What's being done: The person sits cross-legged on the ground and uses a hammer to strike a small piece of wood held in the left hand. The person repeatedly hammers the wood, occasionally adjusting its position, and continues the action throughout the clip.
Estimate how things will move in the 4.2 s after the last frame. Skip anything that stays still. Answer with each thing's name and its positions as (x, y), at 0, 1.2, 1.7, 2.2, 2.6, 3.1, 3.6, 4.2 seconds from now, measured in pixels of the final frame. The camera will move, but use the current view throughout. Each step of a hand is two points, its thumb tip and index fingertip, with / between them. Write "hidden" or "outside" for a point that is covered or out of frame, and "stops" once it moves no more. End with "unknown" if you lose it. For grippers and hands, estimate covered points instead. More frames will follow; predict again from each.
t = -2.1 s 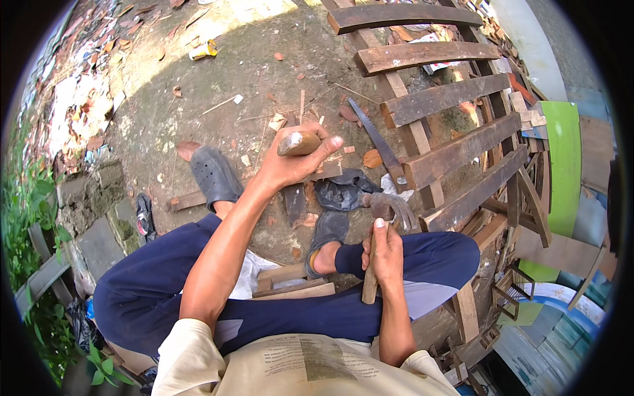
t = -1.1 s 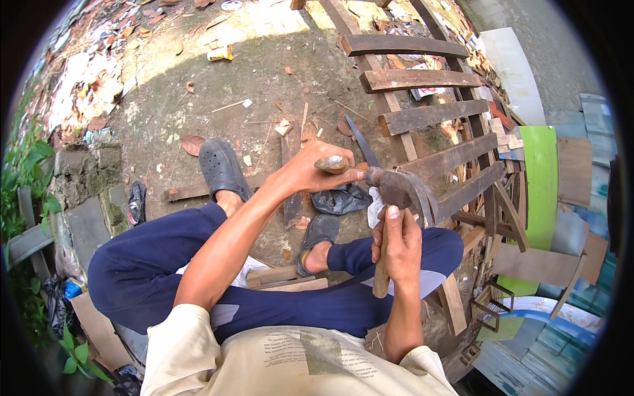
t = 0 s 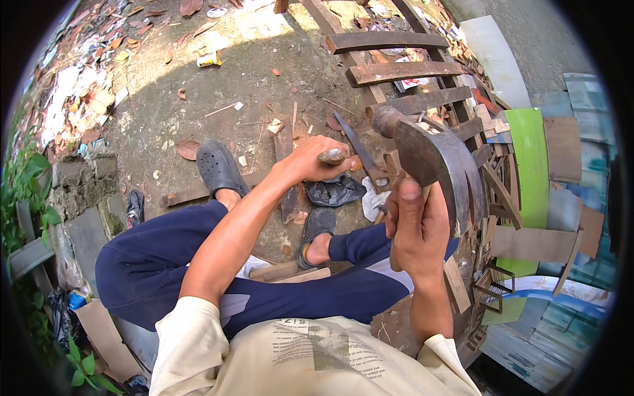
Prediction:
claw hammer with wooden handle: (416, 183) (402, 215) (419, 179) (396, 180) (404, 177) (383, 186) (386, 165) (342, 191)
chisel with wooden handle: (327, 160) (306, 151) (325, 149) (334, 152) (331, 158) (324, 161) (303, 150) (321, 161)
left hand: (354, 166)/(340, 164) (344, 141)/(328, 149) (357, 151)/(340, 155) (365, 154)/(350, 155) (358, 159)/(345, 159) (353, 167)/(344, 164) (335, 148)/(320, 154) (349, 160)/(331, 161)
right hand: (386, 186)/(385, 180) (406, 205)/(391, 222) (427, 173)/(403, 183) (397, 170)/(391, 186) (400, 164)/(393, 188) (377, 171)/(379, 183) (387, 148)/(375, 156) (350, 169)/(340, 180)

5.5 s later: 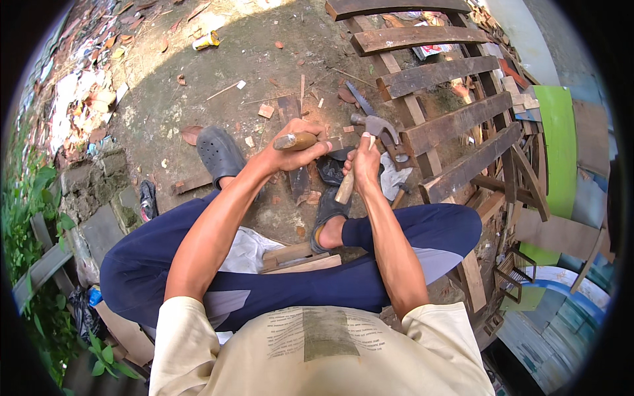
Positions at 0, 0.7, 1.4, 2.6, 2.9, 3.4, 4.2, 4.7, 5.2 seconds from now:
claw hammer with wooden handle: (364, 148) (371, 153) (357, 174) (359, 160) (359, 155) (381, 153) (369, 125) (333, 128) (337, 111)
chisel with wooden handle: (297, 146) (311, 137) (341, 139) (327, 103) (259, 96) (304, 100) (296, 116) (273, 129) (298, 96)
left hand: (330, 146)/(316, 150) (341, 143)/(327, 144) (362, 150)/(351, 144) (351, 96)/(339, 103) (278, 77)/(275, 94) (329, 78)/(306, 84) (316, 100)/(308, 109) (292, 110)/(290, 121) (310, 83)/(305, 94)
right hand: (356, 135)/(349, 151) (365, 137)/(355, 152) (353, 150)/(348, 167) (359, 141)/(349, 157) (357, 138)/(351, 155) (379, 138)/(371, 155) (357, 115)/(359, 125) (322, 121)/(329, 131) (321, 105)/(327, 116)

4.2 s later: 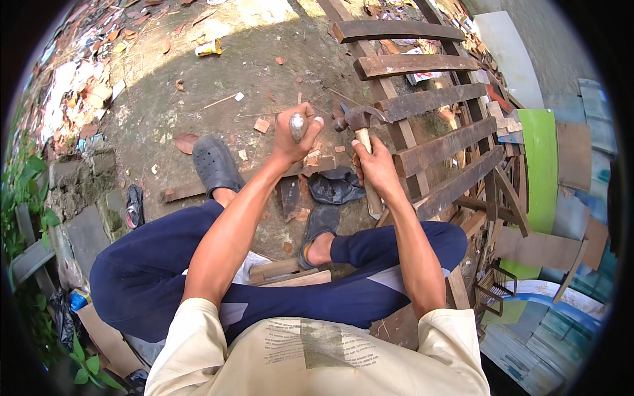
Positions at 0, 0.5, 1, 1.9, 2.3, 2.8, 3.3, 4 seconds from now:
claw hammer with wooden handle: (365, 147) (327, 148) (332, 131) (332, 118) (339, 131) (340, 125) (355, 145) (324, 119)
chisel with wooden handle: (298, 134) (276, 145) (300, 114) (289, 124) (281, 138) (268, 115) (282, 132) (284, 137)
left hand: (319, 120)/(310, 128) (296, 127)/(293, 138) (313, 102)/(307, 113) (309, 111)/(305, 122) (296, 122)/(293, 132) (282, 102)/(282, 111) (294, 114)/(291, 124) (306, 126)/(302, 134)
right hand: (354, 137)/(354, 147) (317, 140)/(322, 151) (317, 124)/(322, 136) (325, 111)/(321, 125) (330, 124)/(329, 138) (335, 117)/(331, 129) (349, 137)/(347, 141) (315, 115)/(314, 128)

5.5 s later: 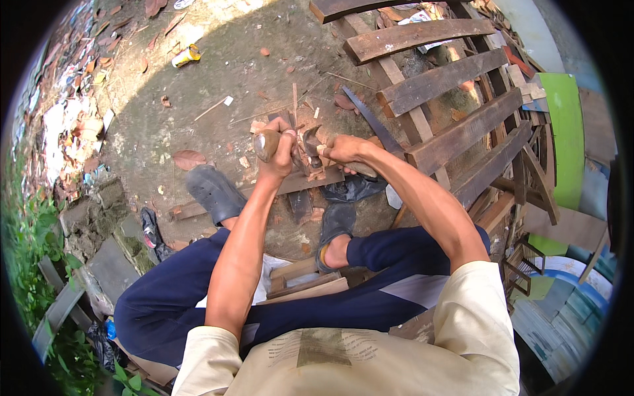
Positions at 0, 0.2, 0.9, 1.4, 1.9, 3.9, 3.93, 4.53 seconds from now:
claw hammer with wooden handle: (332, 152) (331, 128) (323, 135) (334, 153) (352, 164) (445, 184) (443, 181) (432, 174)
chisel with wooden handle: (274, 148) (271, 140) (276, 138) (278, 137) (269, 151) (423, 187) (421, 185) (406, 185)
left hand: (290, 129)/(289, 139) (287, 122)/(285, 134) (293, 125)/(289, 135) (296, 122)/(292, 135) (280, 131)/(281, 144) (322, 181)/(326, 170) (322, 181)/(325, 169) (328, 180)/(323, 176)
right hand: (319, 143)/(325, 152) (321, 124)/(322, 137) (312, 133)/(316, 144) (320, 144)/(329, 157) (345, 162)/(352, 170) (410, 193)/(420, 169) (408, 192)/(418, 169) (399, 188)/(407, 164)

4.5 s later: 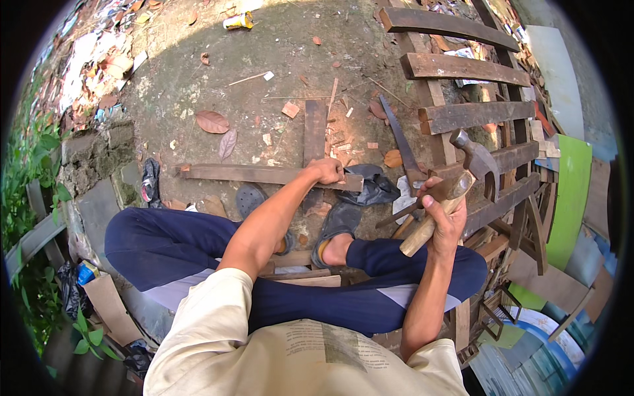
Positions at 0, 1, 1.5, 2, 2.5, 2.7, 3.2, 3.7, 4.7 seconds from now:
claw hammer with wooden handle: (456, 194) (469, 207) (477, 214) (489, 224) (513, 231) (512, 234) (437, 200) (395, 190) (407, 190)
chisel with wooden handle: (431, 198) (450, 207) (459, 212) (467, 219) (497, 223) (497, 226) (413, 216) (379, 197) (356, 198)
long notched wooden slat: (269, 175) (267, 190) (267, 185) (270, 172) (265, 171) (269, 176) (272, 232) stops
left hand: (344, 179)/(340, 174) (326, 182)/(311, 174) (295, 196)/(291, 174) (318, 172)/(321, 151) (290, 173)/(298, 149) (291, 181)/(301, 158) (403, 235)/(414, 135) (388, 215)/(386, 180) (380, 210)/(372, 205)
right hand: (425, 199)/(436, 180) (437, 209)/(450, 190) (447, 214)/(460, 195) (460, 221)/(472, 197) (495, 229)/(500, 202) (498, 232)/(502, 203) (399, 228)/(408, 184) (374, 208)/(383, 177) (390, 199)/(393, 181)

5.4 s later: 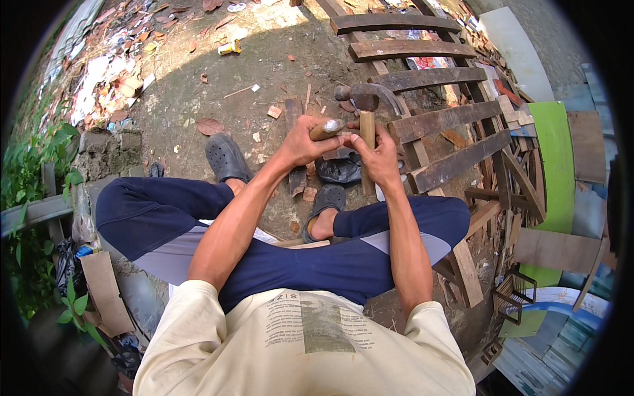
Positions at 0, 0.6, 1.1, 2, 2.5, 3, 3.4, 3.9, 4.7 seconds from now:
claw hammer with wooden handle: (367, 129) (367, 128) (371, 130) (370, 171) (386, 184) (366, 188) (378, 190) (384, 204) (386, 203)
chisel with wooden handle: (323, 133) (326, 135) (329, 136) (323, 145) (321, 149) (321, 154) (321, 153) (313, 144) (319, 140)
left hand: (344, 141)/(337, 144) (342, 146)/(346, 140) (347, 148)/(348, 144) (336, 160)/(328, 156) (332, 163)/(327, 158) (333, 164)/(331, 158) (332, 166)/(330, 158) (328, 150)/(319, 149) (338, 148)/(328, 147)
right hand: (354, 135)/(355, 125) (355, 136)/(354, 124) (357, 139)/(357, 129) (357, 194)/(373, 171) (363, 196)/(383, 176) (352, 200)/(364, 183) (362, 198)/(372, 194) (366, 208)/(377, 206) (368, 209)/(375, 211)

